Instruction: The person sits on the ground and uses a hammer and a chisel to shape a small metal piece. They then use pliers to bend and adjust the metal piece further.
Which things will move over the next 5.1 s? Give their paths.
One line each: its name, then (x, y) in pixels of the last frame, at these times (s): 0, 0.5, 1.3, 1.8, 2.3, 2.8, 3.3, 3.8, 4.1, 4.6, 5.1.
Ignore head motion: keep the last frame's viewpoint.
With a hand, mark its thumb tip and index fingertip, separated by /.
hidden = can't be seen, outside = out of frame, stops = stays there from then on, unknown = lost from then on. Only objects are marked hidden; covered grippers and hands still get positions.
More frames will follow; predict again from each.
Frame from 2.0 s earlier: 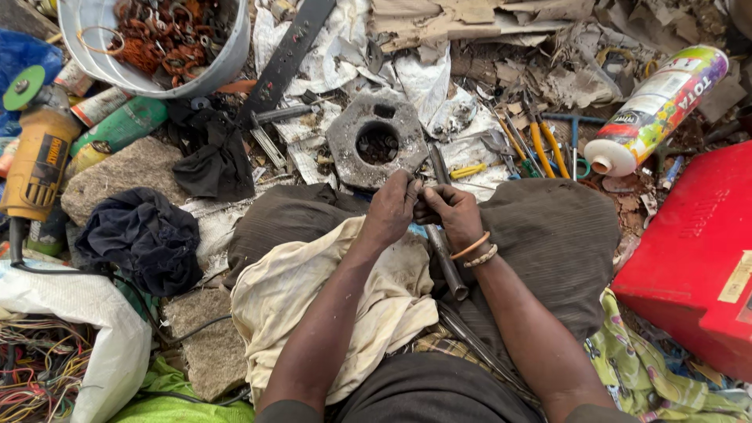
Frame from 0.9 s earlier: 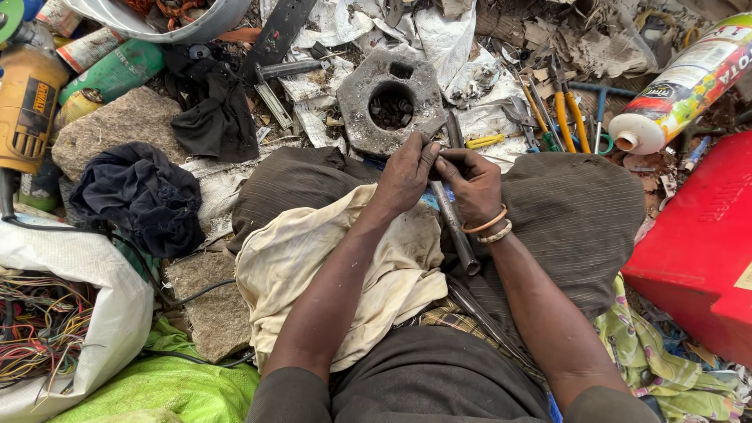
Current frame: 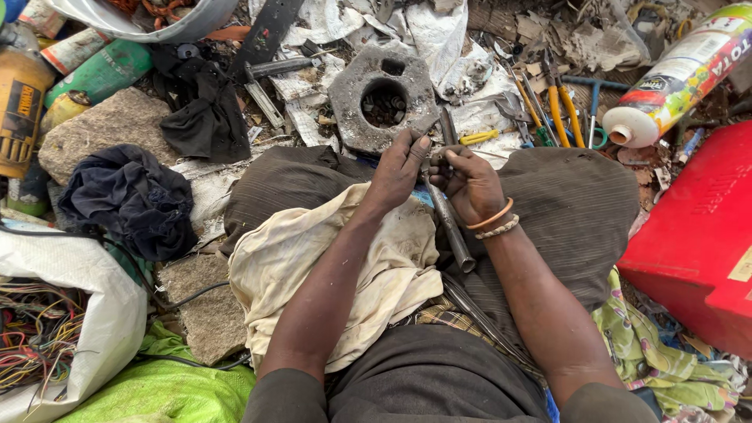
small silvery metal piece: hidden hidden hidden hidden hidden hidden hidden hidden (470, 64) (478, 60) (480, 50)
left hand: (427, 138)/(426, 147) (418, 139)/(424, 144) (415, 137)/(420, 144) (336, 112)/(343, 112) (312, 111)/(311, 104) (283, 224)/(267, 208) (206, 386)/(182, 374) (195, 390)/(172, 385) (221, 364)/(202, 359) (236, 340)/(220, 334) (243, 339)/(231, 331)
right hand: (456, 152)/(448, 151) (472, 144)/(450, 144) (444, 144)/(434, 147) (461, 124)/(419, 137) (304, 47)/(300, 17) (511, 160)/(501, 152) (517, 60)/(518, 58) (452, 95)/(447, 94) (464, 72)/(462, 70) (487, 59)/(482, 30) (490, 57)/(483, 25)

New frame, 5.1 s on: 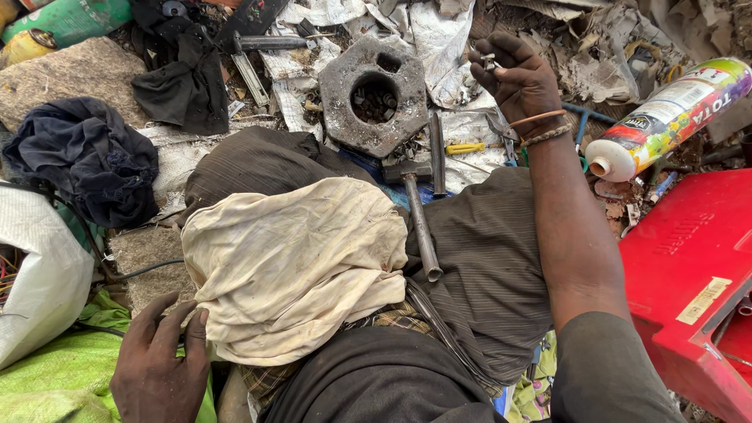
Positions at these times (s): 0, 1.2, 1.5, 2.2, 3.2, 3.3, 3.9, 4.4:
steel hammer with pipe handle: (419, 216) (419, 216) (419, 216) (432, 223) (434, 207) (438, 211) (431, 170) (432, 173)
small silvery metal piece: (490, 62) (417, 129) (419, 131) (406, 119) (402, 126) (403, 130) stops
left hand: (204, 316)/(192, 306) (415, 137)/(417, 123) (416, 138)/(418, 123) (407, 121)/(410, 112) (401, 128)/(404, 120) (401, 129)/(404, 122) (401, 135)/(399, 124) (400, 136)/(398, 120)
right hand: (499, 71)/(497, 38) (431, 129)/(427, 126) (436, 128)/(426, 129) (416, 206)/(439, 202) (423, 181)/(420, 184) (426, 182)/(423, 183) (424, 168)/(446, 129) (421, 170)/(441, 130)

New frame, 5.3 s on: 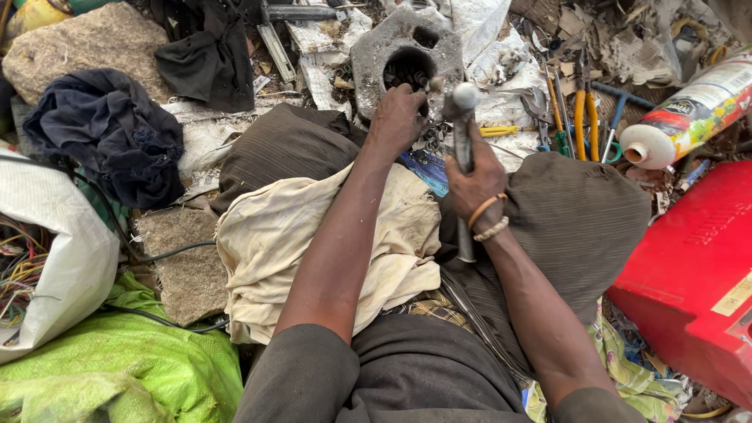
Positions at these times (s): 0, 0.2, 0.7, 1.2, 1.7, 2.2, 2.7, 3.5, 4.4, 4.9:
steel hammer with pipe handle: (463, 162) (457, 168) (457, 172) (481, 165) (480, 160) (488, 156) stops
small silvery metal piece: (423, 115) (424, 118) (424, 113) (424, 105) (453, 116) (461, 123) (467, 115) (464, 113) (461, 116) (455, 121)
left hand: (423, 119)/(423, 100) (423, 119)/(425, 100) (422, 117)/(423, 103) (429, 110)/(423, 101) (454, 118)/(451, 113) (458, 123)/(452, 121) (468, 115)/(458, 117) (462, 109)/(452, 116) (460, 107)/(448, 117) (453, 110)/(447, 121)
right hand: (450, 158)/(475, 120) (448, 160)/(471, 122) (446, 169)/(471, 134) (472, 150)/(490, 125) (483, 122)/(481, 117) (468, 123)/(466, 119) (475, 120)/(472, 115) (472, 121)/(465, 118) (467, 122)/(460, 120) (459, 124)/(457, 119)

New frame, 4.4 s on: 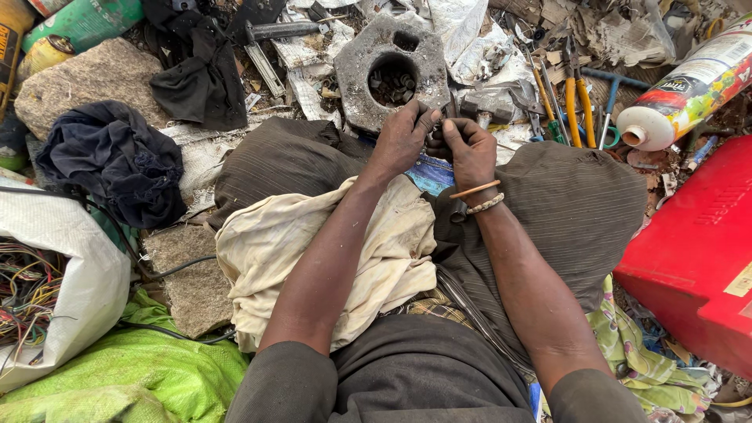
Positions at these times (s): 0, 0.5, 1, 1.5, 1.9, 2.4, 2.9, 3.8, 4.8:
left hand: (438, 110)/(429, 121) (432, 113)/(428, 125) (430, 110)/(428, 127) (427, 105)/(428, 123) (423, 92)/(425, 98) (428, 107)/(419, 96) (336, 67)/(351, 66) (356, 70)/(354, 52) unknown
right hand: (447, 123)/(441, 123) (439, 126)/(438, 122) (438, 127)/(441, 118) (462, 123)/(458, 116) (334, 201)/(316, 184) (468, 126)/(454, 121) (504, 91)/(436, 100) (314, 81)/(302, 45) (596, 17)/(591, 25)

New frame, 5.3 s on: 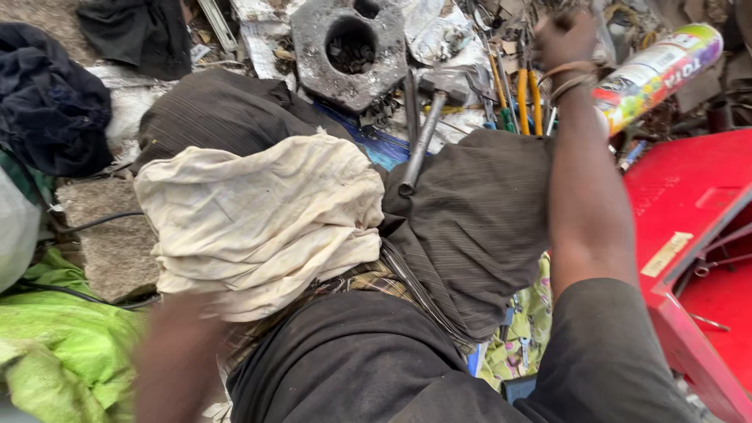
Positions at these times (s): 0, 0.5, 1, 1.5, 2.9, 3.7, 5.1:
small white block-shaped part: hidden hidden hidden (511, 35) (360, 95) (361, 95) hidden
left hand: (272, 310)/(259, 276) (294, 308)/(294, 294) (309, 266)/(303, 253) (326, 206)/(317, 189) (378, 91)/(364, 77) (380, 93)/(364, 79) (360, 40)/(348, 16)
right hand: (540, 23)/(542, 27) (499, 36)/(503, 31) (466, 58)/(465, 53) (526, 31)/(525, 23) (488, 25)/(500, 9) (500, 13)/(503, 7) (458, 80)/(461, 68)

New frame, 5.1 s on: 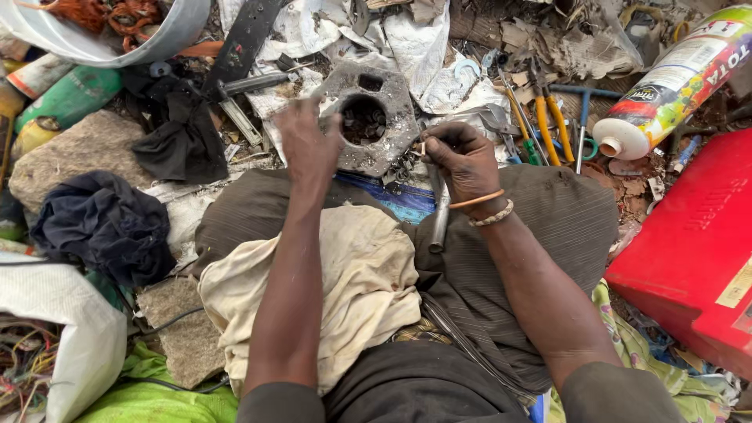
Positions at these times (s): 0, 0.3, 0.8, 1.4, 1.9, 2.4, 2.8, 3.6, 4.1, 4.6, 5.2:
yellow-handled pliers: (550, 120) (550, 120) (550, 120) (550, 120) (550, 120) (550, 120) (524, 104) (418, 207) (394, 208) (396, 202) (378, 205)
tiny copper-tipped metal piece: (421, 148) (412, 157) (404, 169) (350, 153) (308, 141) (319, 151) (327, 161) (354, 175) (356, 174) hidden hidden
left hand: (336, 119)/(321, 101) (406, 164)/(403, 149) (400, 169)/(393, 166) (319, 154)/(320, 153) (307, 149)/(303, 138) (331, 158)/(324, 143) (329, 172)/(321, 155) (345, 191)/(347, 177) (351, 192)/(347, 174) (344, 181)/(344, 171) (329, 177)/(336, 190)
right hand: (433, 141)/(434, 128) (424, 155)/(426, 141) (413, 170)/(415, 157) (411, 150)/(414, 144) (576, 117)/(584, 113) (527, 137)/(559, 115) (540, 101)/(543, 113) (431, 204)/(407, 167) (391, 228)/(386, 185) (393, 218)/(393, 183) (381, 227)/(389, 192)

